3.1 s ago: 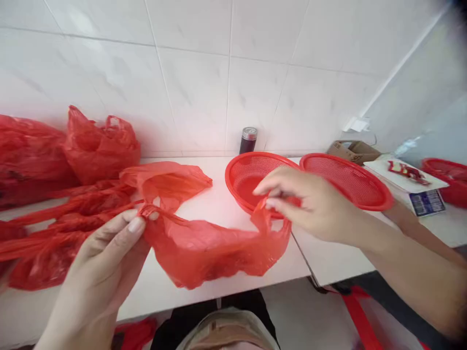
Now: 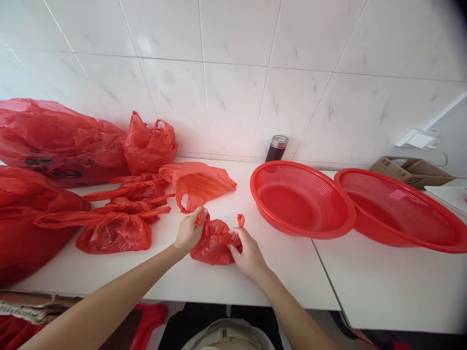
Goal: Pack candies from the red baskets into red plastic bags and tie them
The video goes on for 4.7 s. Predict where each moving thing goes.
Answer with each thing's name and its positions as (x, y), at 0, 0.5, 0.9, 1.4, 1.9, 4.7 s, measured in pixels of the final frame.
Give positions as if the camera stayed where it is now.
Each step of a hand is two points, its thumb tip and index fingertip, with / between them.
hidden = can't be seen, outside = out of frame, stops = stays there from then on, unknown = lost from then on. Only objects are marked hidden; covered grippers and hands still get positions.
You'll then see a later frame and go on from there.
small knotted red bag: (115, 233) (115, 233) (115, 233) (115, 233) (115, 233) (91, 243)
left hand: (205, 213)/(206, 220) (204, 214)/(205, 214) (202, 214)/(203, 215) (186, 222)/(188, 233) (187, 216)/(187, 228) (27, 240)/(45, 229)
right hand: (234, 246)/(229, 235) (241, 231)/(238, 231) (240, 231)/(237, 229) (233, 237)/(232, 239) (255, 260)/(267, 275) (134, 291)/(144, 296)

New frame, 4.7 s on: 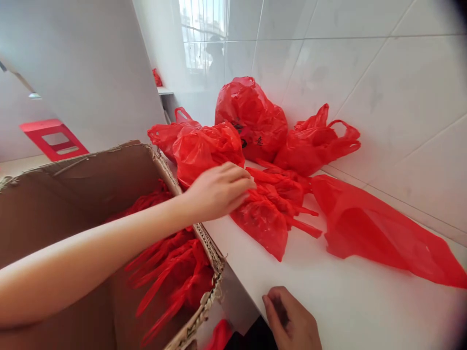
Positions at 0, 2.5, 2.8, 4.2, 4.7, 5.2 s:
small knotted red bag: (261, 220) (115, 225) (125, 225) hidden hidden hidden
small knotted red bag: (276, 198) (276, 198) (276, 198) (93, 249) (103, 247) (124, 243)
left hand: (241, 191)/(249, 187) (112, 199)/(112, 195) (109, 113)/(100, 89) (126, 235)/(122, 236) unknown

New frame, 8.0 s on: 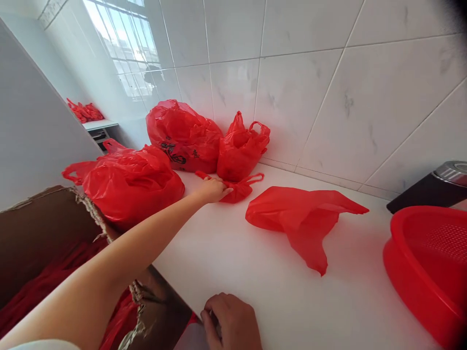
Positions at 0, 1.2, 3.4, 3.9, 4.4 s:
small knotted red bag: (233, 191) (17, 345) hidden hidden hidden
red plastic basket: (431, 272) (431, 272) (431, 272) (431, 272) outside
left hand: (231, 188)/(225, 191) (31, 308)/(31, 297) unknown
right hand: (211, 314)/(206, 316) (205, 316)/(207, 319) outside unknown

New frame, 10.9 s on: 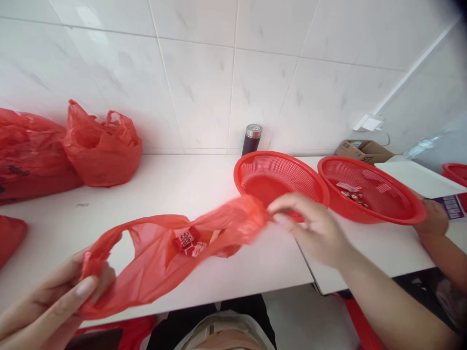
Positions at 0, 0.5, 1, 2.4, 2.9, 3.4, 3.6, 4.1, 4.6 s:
loose red plastic bag: (175, 251) (170, 253) (166, 254) (177, 253) (160, 247) (173, 237) (162, 236) (194, 235) (187, 232)
red plastic basket: (281, 185) (290, 193) stops
right hand: (274, 224)/(268, 214) (286, 243)/(270, 233) (196, 244)/(201, 224) (238, 140)/(243, 132) (178, 179)/(168, 165) (196, 190)/(194, 191) (184, 217)/(185, 216) (190, 195)/(184, 197) (218, 199)/(217, 206)

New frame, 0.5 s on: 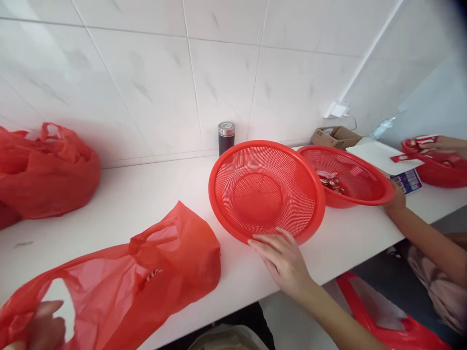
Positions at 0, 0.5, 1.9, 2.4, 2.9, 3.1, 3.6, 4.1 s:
loose red plastic bag: (111, 304) (107, 306) (63, 348) (71, 317) (105, 287) (80, 296) (148, 269) (154, 258)
right hand: (267, 248)/(248, 241) (154, 279)/(163, 250) (126, 161)/(143, 145) (87, 216)/(65, 198) (137, 217)/(134, 218) (109, 264)/(110, 262) (135, 223)/(131, 224) (190, 211)/(190, 219)

